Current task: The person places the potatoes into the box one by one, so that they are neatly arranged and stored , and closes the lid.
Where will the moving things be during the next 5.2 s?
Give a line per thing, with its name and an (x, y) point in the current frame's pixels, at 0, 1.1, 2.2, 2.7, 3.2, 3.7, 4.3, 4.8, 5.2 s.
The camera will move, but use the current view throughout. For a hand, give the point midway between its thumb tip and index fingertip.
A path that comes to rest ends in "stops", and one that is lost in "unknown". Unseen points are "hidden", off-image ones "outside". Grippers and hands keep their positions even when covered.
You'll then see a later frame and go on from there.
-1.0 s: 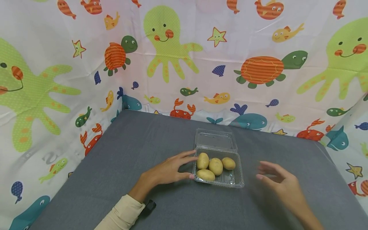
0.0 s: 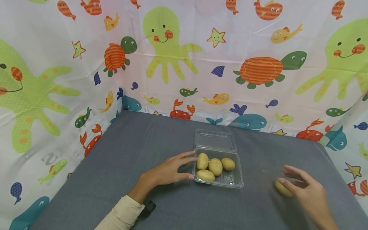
yellow potato: (283, 187) (283, 187) (282, 187) (281, 188) (279, 187) (274, 182) (270, 176) (265, 172) (259, 170)
right hand: (280, 171) (282, 179) (281, 182) (278, 183) (277, 182) (272, 177) (266, 173) (262, 170) (257, 168)

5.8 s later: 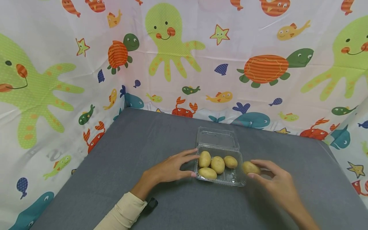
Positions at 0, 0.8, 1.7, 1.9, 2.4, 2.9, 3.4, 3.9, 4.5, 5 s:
yellow potato: (251, 169) (240, 168) (234, 172) (233, 174) (231, 175) (227, 175) stops
right hand: (249, 167) (238, 168) (233, 172) (231, 173) (229, 173) (225, 172) (224, 172) (225, 173) (225, 171) (231, 162)

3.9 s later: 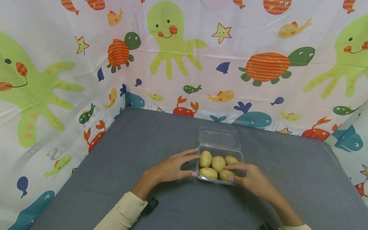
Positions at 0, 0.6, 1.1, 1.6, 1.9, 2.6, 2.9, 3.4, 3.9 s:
right hand: (226, 172) (226, 171) (232, 161) (239, 148) (240, 146) (237, 146) (238, 145) (240, 145) (242, 144)

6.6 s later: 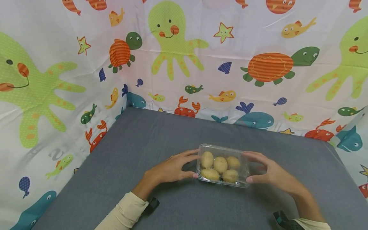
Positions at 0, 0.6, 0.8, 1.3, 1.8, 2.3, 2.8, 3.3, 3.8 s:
left hand: (201, 166) (200, 156) (201, 157) (202, 161) stops

